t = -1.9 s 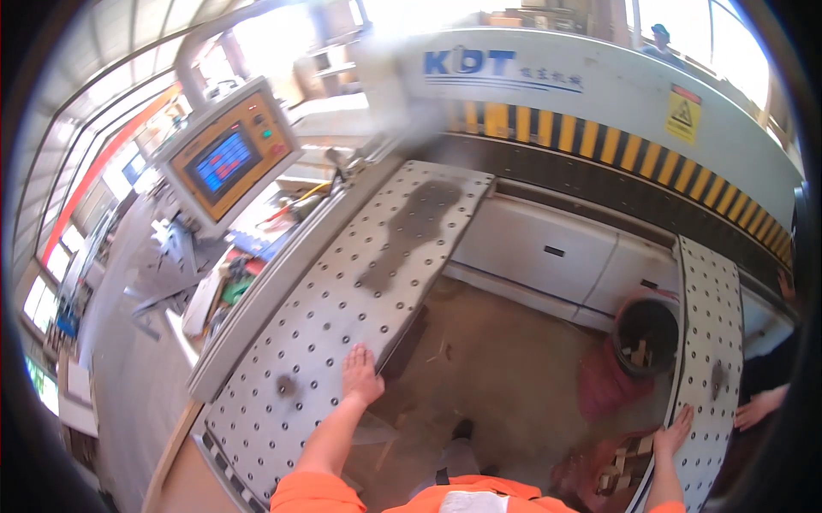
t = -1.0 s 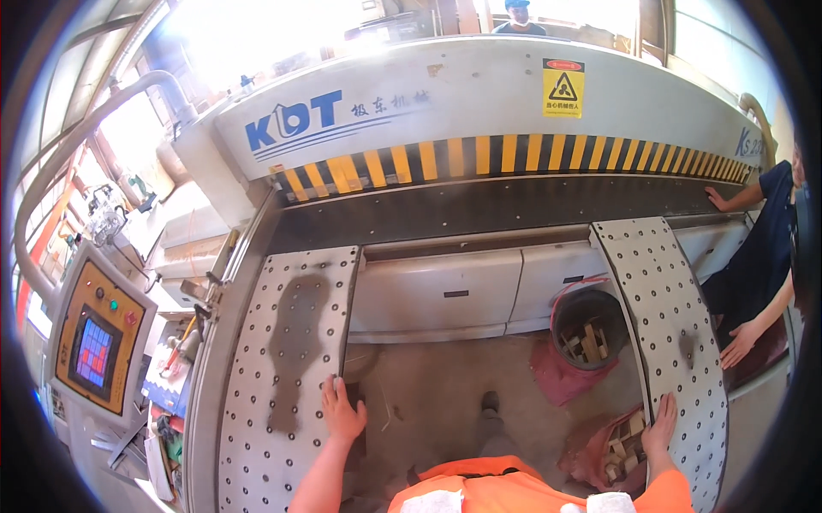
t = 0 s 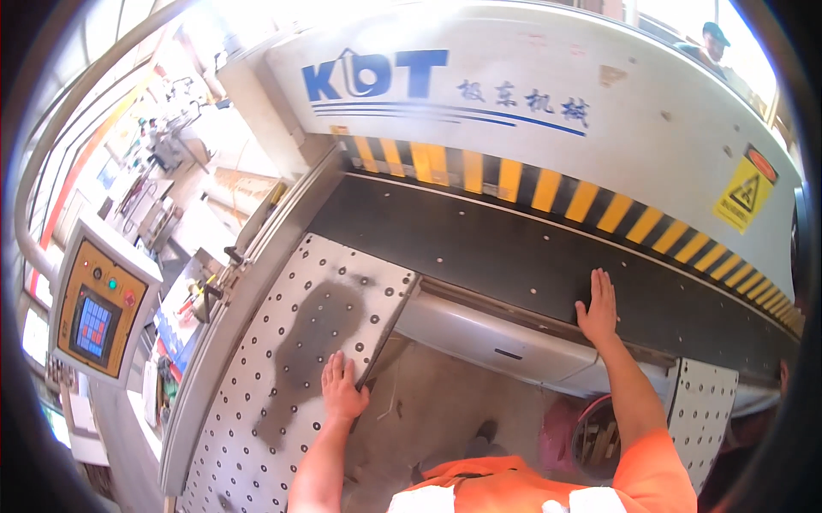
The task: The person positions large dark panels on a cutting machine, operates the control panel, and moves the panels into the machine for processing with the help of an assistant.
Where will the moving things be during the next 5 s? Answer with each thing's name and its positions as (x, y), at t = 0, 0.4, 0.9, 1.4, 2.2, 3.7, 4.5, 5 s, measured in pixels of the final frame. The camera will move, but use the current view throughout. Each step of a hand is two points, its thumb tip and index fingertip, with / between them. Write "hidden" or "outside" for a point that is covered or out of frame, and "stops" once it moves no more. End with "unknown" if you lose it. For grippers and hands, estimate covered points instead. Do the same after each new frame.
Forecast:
long dark offcut strip: (559, 221) (559, 221) (531, 212) (503, 205) (502, 277) (188, 467) hidden hidden
left hand: (360, 387)/(349, 362) (365, 391)/(353, 365) (367, 391)/(354, 364) (365, 390)/(352, 364) (401, 402)/(386, 379) outside unknown
right hand: (582, 305)/(596, 272) (573, 253)/(580, 227) unknown

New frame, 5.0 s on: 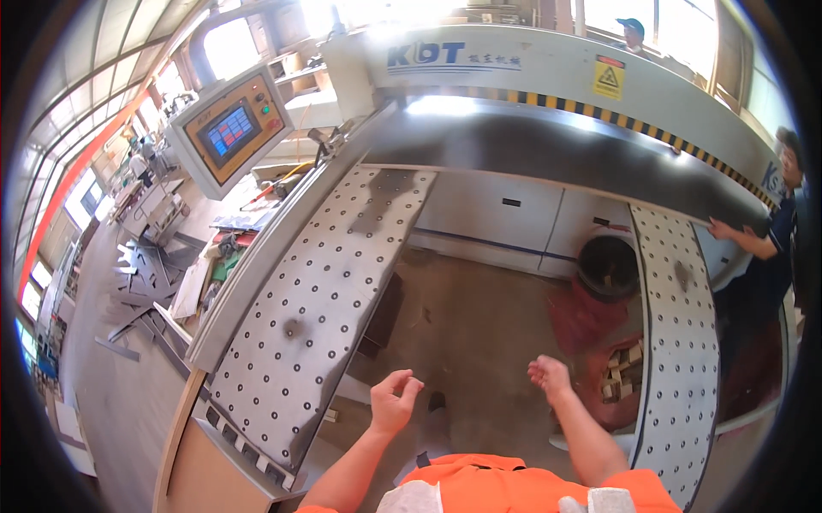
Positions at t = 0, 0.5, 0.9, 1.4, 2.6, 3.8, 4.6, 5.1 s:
large dark panel: (565, 156) (483, 199) (486, 336) outside hidden hidden outside outside
left hand: (415, 382)/(413, 375) (351, 365)/(351, 362) (342, 439)/(330, 432) outside outside unknown
right hand: (540, 357)/(536, 358) (560, 268)/(551, 270) (597, 393)/(585, 389) (559, 503)/(546, 495) outside outside outside outside

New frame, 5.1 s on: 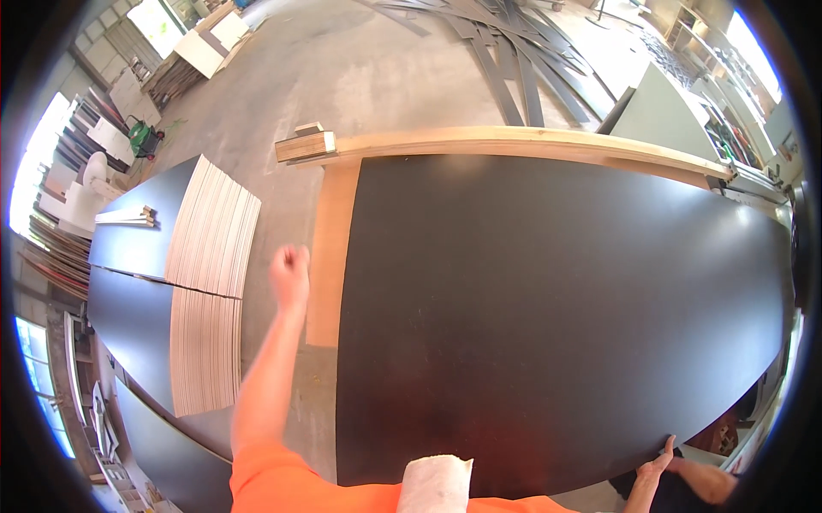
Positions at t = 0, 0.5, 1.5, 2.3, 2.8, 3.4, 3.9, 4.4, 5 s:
large dark panel: (578, 308) (593, 319) (687, 297) (587, 302) (583, 294) (602, 305) (690, 306) (726, 312) (724, 311)
left hand: (303, 249)/(297, 262) (302, 371)/(316, 374) (309, 366)/(318, 364) (313, 386)/(313, 389) (317, 389)/(312, 404) (319, 385)/(316, 396) (297, 385)/(300, 382) (304, 383)/(300, 380) (327, 380)/(319, 375)
right hand: (673, 434)/(657, 428) (651, 443)/(637, 433) (681, 403)/(669, 396) (693, 399)/(680, 393) (695, 396)/(684, 389) (695, 399)/(686, 392) (691, 401)/(681, 392) (685, 406)/(691, 406) (685, 407)/(692, 400)

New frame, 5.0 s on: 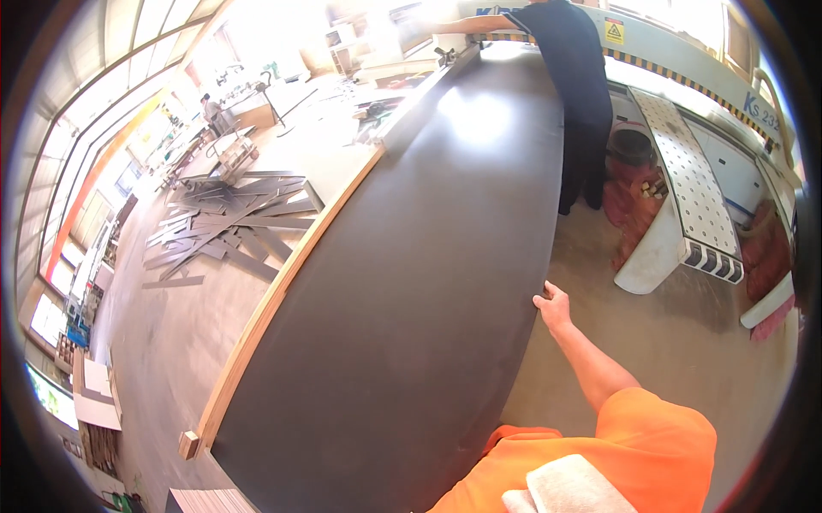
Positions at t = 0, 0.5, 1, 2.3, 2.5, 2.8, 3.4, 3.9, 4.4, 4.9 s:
large dark panel: (430, 250) (436, 241) (443, 237) (412, 331) (378, 392) (348, 433) (396, 388) (358, 410) (338, 402) (356, 386)
left hand: outside outside (300, 504)/(305, 507) outside outside outside outside outside (239, 454)/(228, 442) (238, 439)/(228, 428)
right hand: (535, 298)/(540, 281) (532, 299)/(540, 287) (527, 314)/(537, 296) (488, 422)/(489, 412) (474, 473)/(474, 462) outside outside outside outside outside

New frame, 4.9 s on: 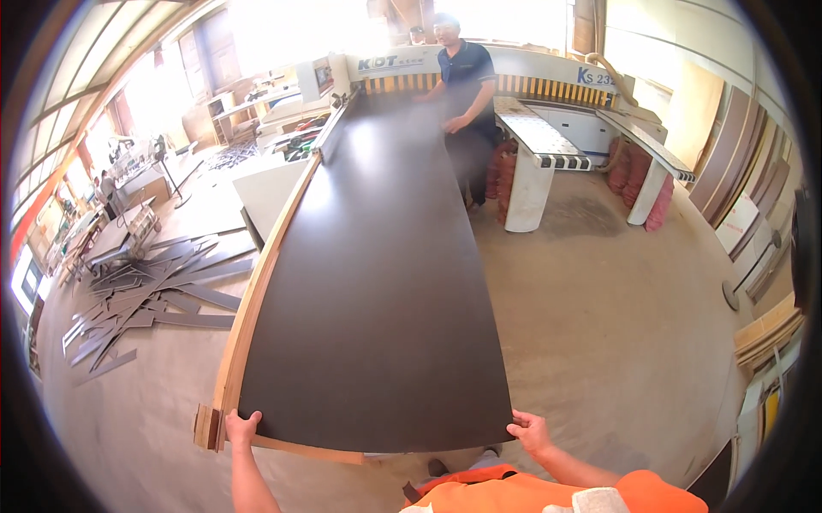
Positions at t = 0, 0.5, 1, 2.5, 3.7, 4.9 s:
large dark panel: (379, 244) (381, 245) (382, 246) (417, 252) (583, 255) (528, 123)
left hand: (259, 415)/(242, 413) (260, 416)/(236, 411) (259, 417)/(237, 411) (263, 419)/(245, 416) (564, 416)/(559, 420) (442, 225)/(437, 231)
right hand: (508, 426)/(510, 410) (507, 431)/(508, 416) (509, 434)/(510, 422) (504, 429)/(502, 428) (685, 339)/(676, 332) (541, 268)/(538, 273)

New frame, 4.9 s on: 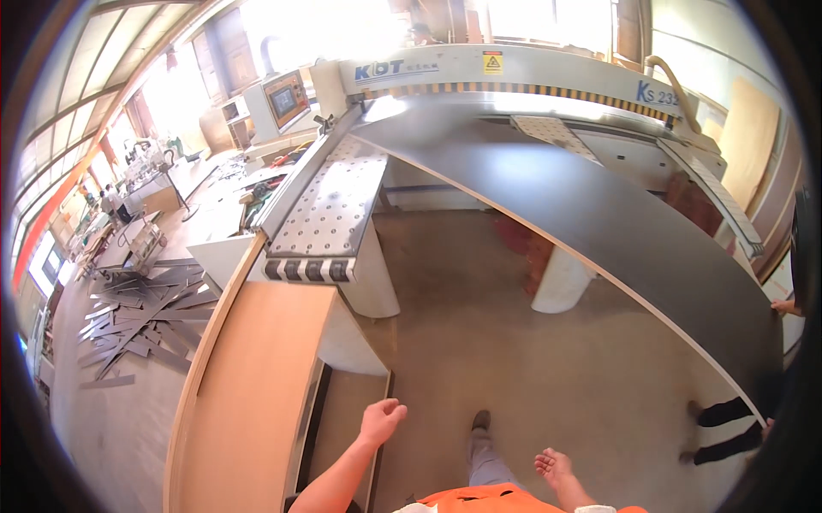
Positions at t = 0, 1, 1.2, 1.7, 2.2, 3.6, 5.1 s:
large dark panel: (591, 212) (468, 143) (464, 147) (457, 178) (432, 203) (406, 388) (329, 442)
left hand: (403, 408)/(399, 406) (354, 207)/(340, 198) (353, 203)/(339, 195) (330, 252)/(315, 243) (307, 348)/(290, 347) outside outside
right hand: (549, 449)/(545, 452) (485, 181)/(483, 187) (487, 181)/(488, 184) (511, 228)/(510, 230) (558, 287)/(556, 290) (543, 373)/(536, 377) (476, 380)/(468, 388)

